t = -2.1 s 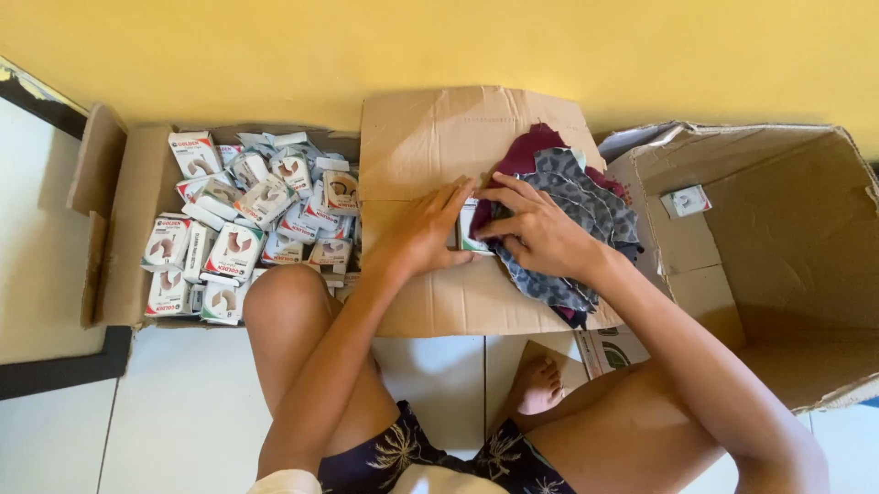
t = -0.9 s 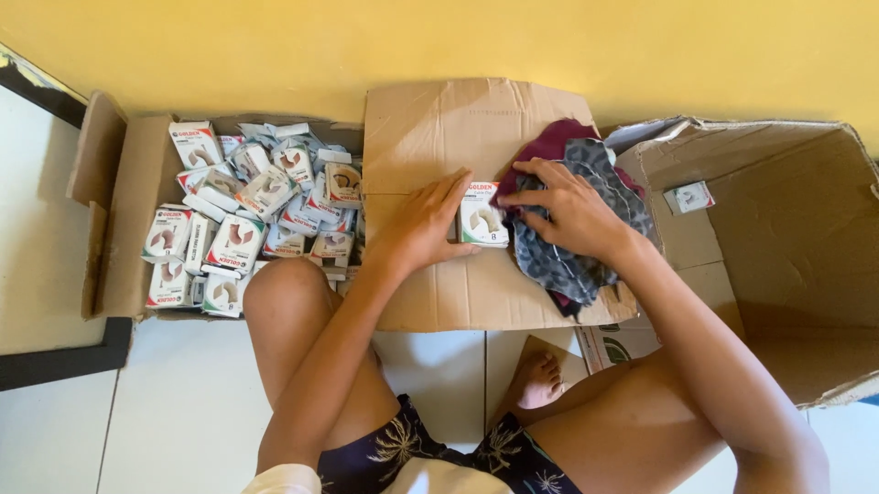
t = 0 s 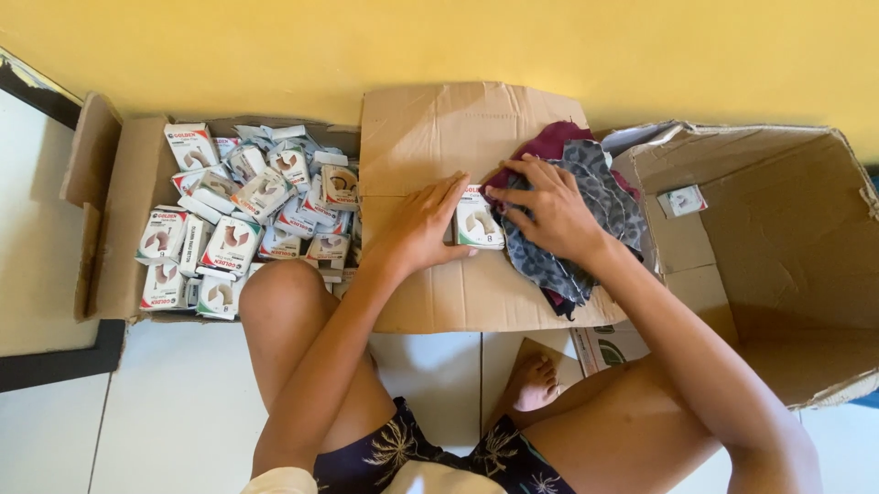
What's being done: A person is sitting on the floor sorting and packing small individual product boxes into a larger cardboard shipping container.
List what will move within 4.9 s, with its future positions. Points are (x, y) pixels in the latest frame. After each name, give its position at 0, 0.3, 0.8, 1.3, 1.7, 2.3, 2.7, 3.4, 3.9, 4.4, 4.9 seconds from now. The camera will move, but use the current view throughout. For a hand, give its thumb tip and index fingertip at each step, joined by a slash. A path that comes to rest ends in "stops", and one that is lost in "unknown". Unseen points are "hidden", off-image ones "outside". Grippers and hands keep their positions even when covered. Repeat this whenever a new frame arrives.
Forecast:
right hand: (506, 213)/(493, 199) (494, 214)/(482, 199) (482, 226)/(467, 214) (505, 224)/(489, 210) (515, 227)/(496, 216) (519, 251)/(502, 251) (512, 211)/(500, 199) (490, 215)/(479, 199) (483, 218)/(472, 204) (498, 229)/(485, 215) (504, 232)/(493, 221)

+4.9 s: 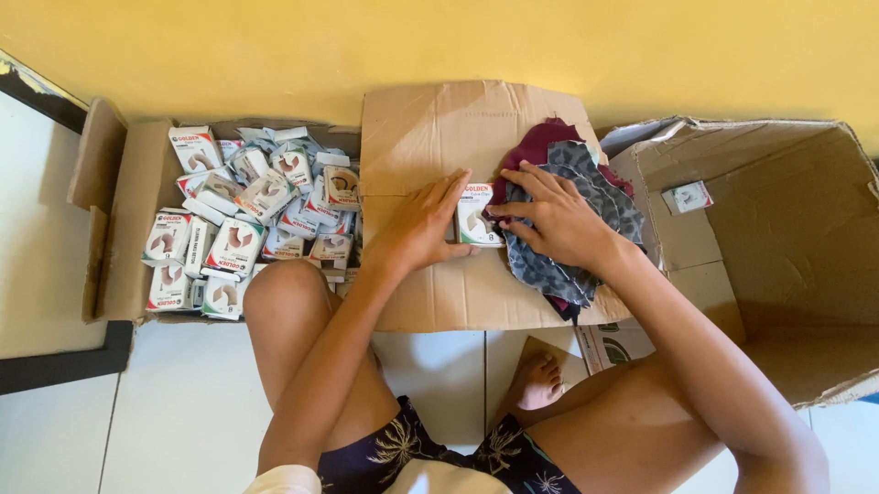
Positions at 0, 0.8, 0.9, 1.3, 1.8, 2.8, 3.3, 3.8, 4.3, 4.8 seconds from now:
right hand: (505, 229)/(494, 218) (512, 235)/(498, 227) (514, 233)/(499, 223) (514, 215)/(502, 201) (503, 202)/(493, 187) (477, 226)/(466, 212) (495, 230)/(480, 209) (487, 237)/(490, 207) (494, 236)/(484, 228) (513, 246)/(498, 240)

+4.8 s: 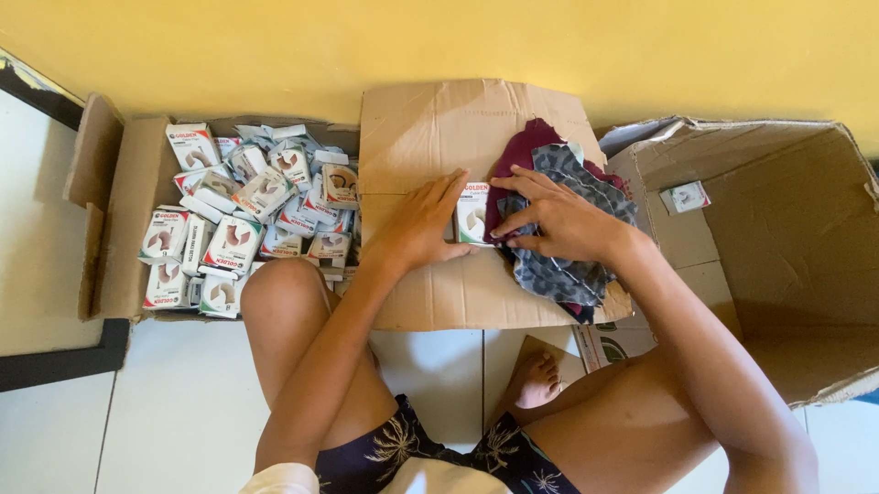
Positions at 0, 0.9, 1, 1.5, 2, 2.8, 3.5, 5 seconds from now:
right hand: (511, 245)/(496, 239) (507, 215)/(493, 206) (506, 216)/(492, 208) (482, 206)/(477, 193) (502, 233)/(492, 225) (496, 238)/(488, 234) (506, 210)/(499, 200) (483, 228)/(472, 214)

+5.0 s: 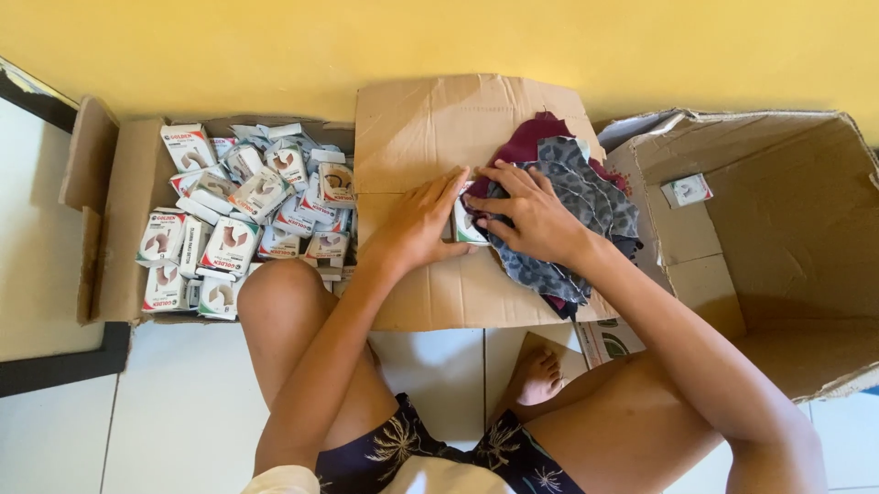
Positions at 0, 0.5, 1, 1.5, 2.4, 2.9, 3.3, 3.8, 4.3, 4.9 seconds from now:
right hand: (480, 226)/(469, 212) (494, 240)/(466, 232) (516, 240)/(483, 244) (533, 227)/(500, 234) (525, 220)/(490, 223) (500, 215)/(471, 207) (493, 213)/(473, 198) (484, 217)/(465, 211) (478, 224)/(462, 205) (488, 240)/(468, 232)

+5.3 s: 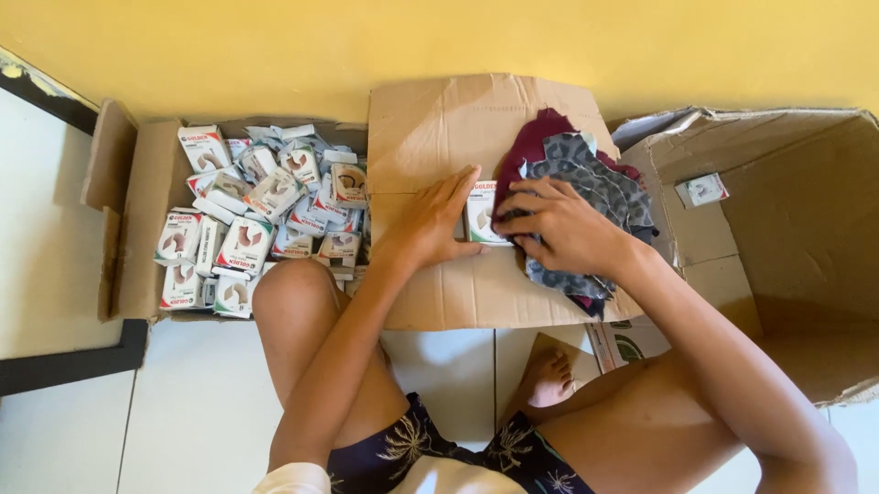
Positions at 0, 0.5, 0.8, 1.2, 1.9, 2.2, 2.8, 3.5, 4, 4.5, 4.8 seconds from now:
right hand: (521, 241)/(504, 237) (528, 235)/(515, 229) (527, 230)/(509, 229) (520, 221)/(500, 212) (511, 221)/(488, 211) (511, 216)/(483, 202) (526, 237)/(507, 235) (539, 244)/(522, 242) (522, 232)/(506, 230) (530, 223)/(512, 220) (526, 217)/(505, 207)

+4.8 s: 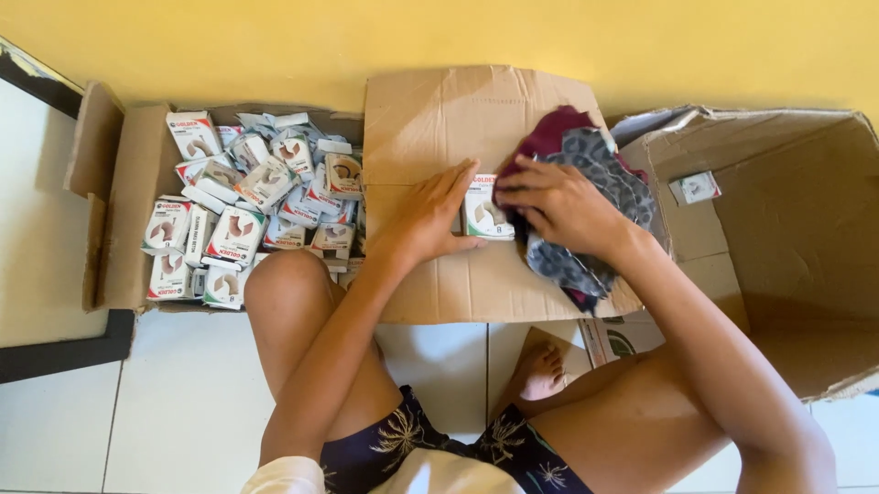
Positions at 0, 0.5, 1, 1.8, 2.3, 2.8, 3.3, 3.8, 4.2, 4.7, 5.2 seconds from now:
grey patterned and maroon cloth: (577, 207) (576, 206) (571, 204) (577, 211) (568, 214) (559, 216) (559, 213) (563, 210) (563, 211) (575, 210) (575, 210)
right hand: (524, 212)/(502, 201) (515, 202)/(496, 191) (500, 211)/(486, 208) (523, 229)/(511, 228) (507, 240)/(496, 236) (485, 224)/(473, 219) (485, 230)/(473, 215) (488, 234)/(477, 204) (478, 239)/(474, 203) (497, 232)/(497, 202) (499, 237)/(497, 209)

